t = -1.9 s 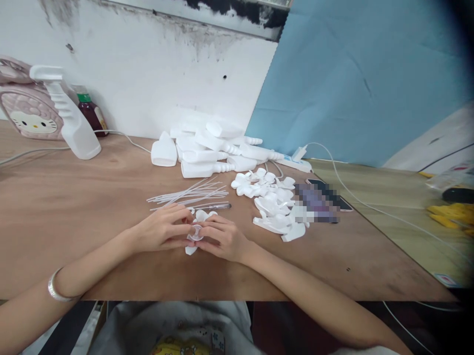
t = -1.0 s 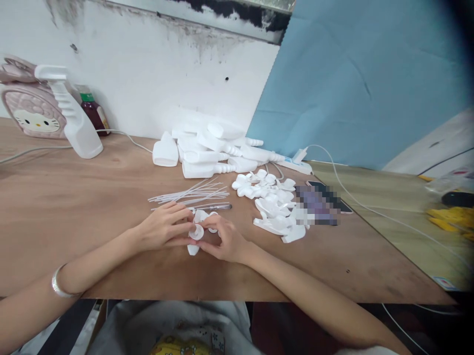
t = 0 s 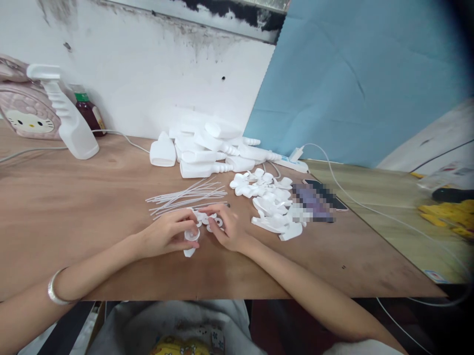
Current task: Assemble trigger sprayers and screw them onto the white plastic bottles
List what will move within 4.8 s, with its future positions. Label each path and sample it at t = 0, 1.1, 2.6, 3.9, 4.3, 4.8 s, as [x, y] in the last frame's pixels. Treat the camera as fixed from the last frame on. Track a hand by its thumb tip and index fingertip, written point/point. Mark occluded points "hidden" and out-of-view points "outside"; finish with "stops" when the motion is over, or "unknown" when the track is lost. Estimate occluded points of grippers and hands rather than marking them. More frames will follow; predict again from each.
thin white dip tube: hidden hidden [245, 201] [238, 188] [240, 208] [235, 218]
left hand: [197, 243]/[195, 238] [196, 242]/[185, 230] [197, 239]/[198, 229] stops
right hand: [212, 220]/[204, 212] [215, 210]/[211, 207] [216, 215]/[215, 217] [198, 222]/[204, 225] [197, 222]/[203, 226] [196, 224]/[202, 228]

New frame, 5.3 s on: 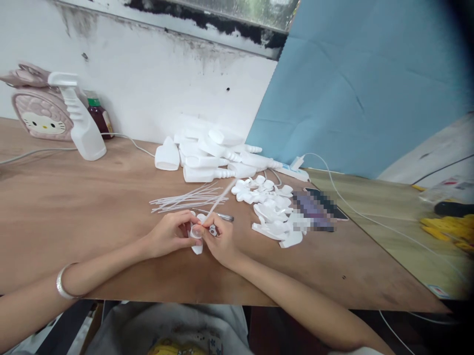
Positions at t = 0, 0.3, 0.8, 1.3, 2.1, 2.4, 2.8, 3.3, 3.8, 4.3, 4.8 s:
white trigger sprayer head: [197, 238] [193, 222] [203, 218] [210, 214] [226, 204] [223, 206] [220, 209] [223, 212] [256, 187] [264, 185] [251, 187]
thin white dip tube: [221, 198] [185, 183] [172, 170] [164, 184] [154, 204] [149, 218] [137, 233] [140, 237] [212, 190] [215, 189] [208, 185]
white plastic bottle: [167, 155] [167, 155] [167, 155] [168, 154] [150, 175] [142, 184] [145, 183] [145, 183] [146, 184] [148, 184] [153, 181]
left hand: [202, 243]/[202, 229] [195, 217]/[195, 213] [185, 199]/[184, 187] [166, 154]/[164, 155] unknown
right hand: [198, 228]/[203, 232] [203, 232]/[202, 209] [202, 227]/[205, 207] [211, 219]/[208, 208] [228, 198]/[225, 207] [224, 200]/[219, 208] [220, 203]/[215, 212] [221, 207]/[216, 215] [251, 180]/[251, 187] [258, 178]/[258, 185] [244, 186]/[244, 183]

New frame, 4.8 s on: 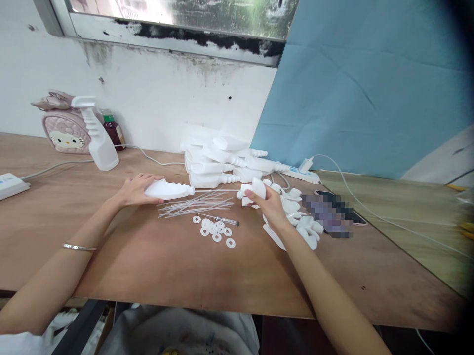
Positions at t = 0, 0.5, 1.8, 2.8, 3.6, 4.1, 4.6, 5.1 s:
white trigger sprayer head: [254, 191] [224, 210] [227, 217] [221, 227] [225, 229] [240, 212] stops
white plastic bottle: [159, 188] [181, 201] [175, 192] [175, 193] [174, 195] [179, 188] [183, 185] [181, 190]
left hand: [163, 199]/[164, 178] [177, 212]/[181, 188] [157, 173]/[156, 170] [148, 168]/[153, 168] [153, 177]/[164, 173] [158, 182]/[166, 171] [166, 190]/[168, 166] [152, 173]/[166, 170]
right hand: [246, 191]/[247, 188] [217, 214]/[217, 203] [227, 216]/[219, 206] [222, 221]/[212, 216] [220, 226]/[214, 218] [225, 214]/[228, 206] [234, 199]/[231, 203] [231, 200]/[230, 203]

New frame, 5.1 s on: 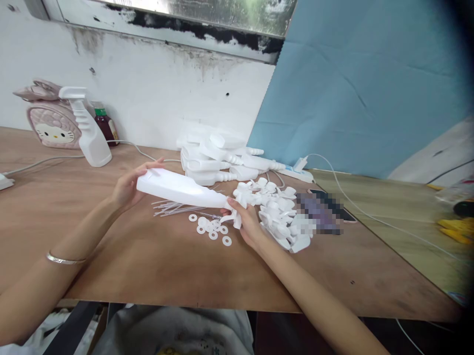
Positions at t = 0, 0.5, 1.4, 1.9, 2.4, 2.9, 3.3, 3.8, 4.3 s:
white trigger sprayer head: [236, 211] [237, 208] [239, 209] [240, 204] [245, 172] [267, 186] [292, 105] [240, 144] [225, 156]
white plastic bottle: [178, 187] [177, 186] [177, 190] [178, 191] [177, 178] [222, 236] [221, 196] [196, 199] [193, 200]
left hand: [147, 170]/[162, 167] [150, 174]/[166, 173] [162, 198]/[163, 172] [163, 184]/[169, 178] [159, 176]/[164, 168] [201, 249]/[214, 256] [194, 229]/[207, 237] [197, 229]/[189, 187] [199, 232]/[185, 186]
right hand: [228, 198]/[227, 201] [231, 197]/[229, 199] [231, 196]/[230, 202] [236, 194]/[232, 204] [262, 186]/[243, 185] [270, 178]/[252, 177] [273, 116]/[258, 113] [212, 144]/[212, 139] [199, 154]/[197, 161]

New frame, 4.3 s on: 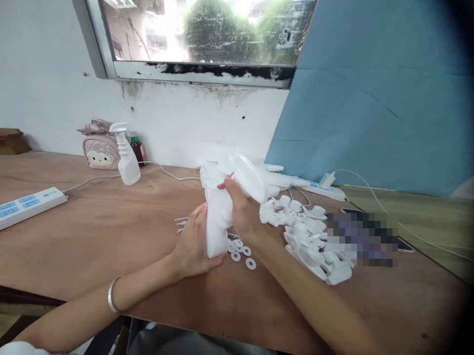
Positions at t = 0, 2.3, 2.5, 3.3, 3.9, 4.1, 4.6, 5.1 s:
white trigger sprayer head: [246, 176] [128, 131] stops
white plastic bottle: [218, 220] [139, 169] stops
white trigger sprayer head: hidden [267, 212] [267, 212] [265, 210] [256, 215] [247, 219] [226, 232] [227, 237]
white ring washer: [215, 237] [215, 237] [215, 237] hidden hidden hidden [212, 227] [223, 237]
right hand: [226, 178]/[223, 184] [219, 260]/[217, 262] [225, 246]/[223, 246] [271, 225]/[269, 206] [258, 222]/[258, 214] [245, 224]/[247, 216] [228, 238]/[226, 229] [225, 243]/[223, 234]

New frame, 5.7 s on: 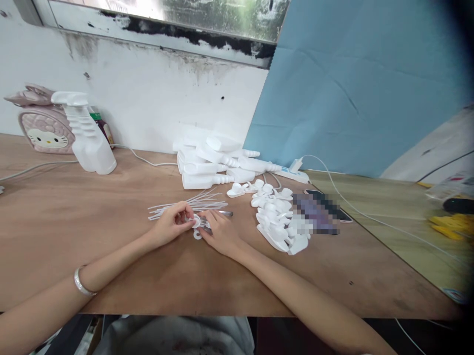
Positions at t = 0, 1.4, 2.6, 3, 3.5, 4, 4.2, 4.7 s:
left hand: [195, 220]/[191, 220] [195, 228]/[194, 224] stops

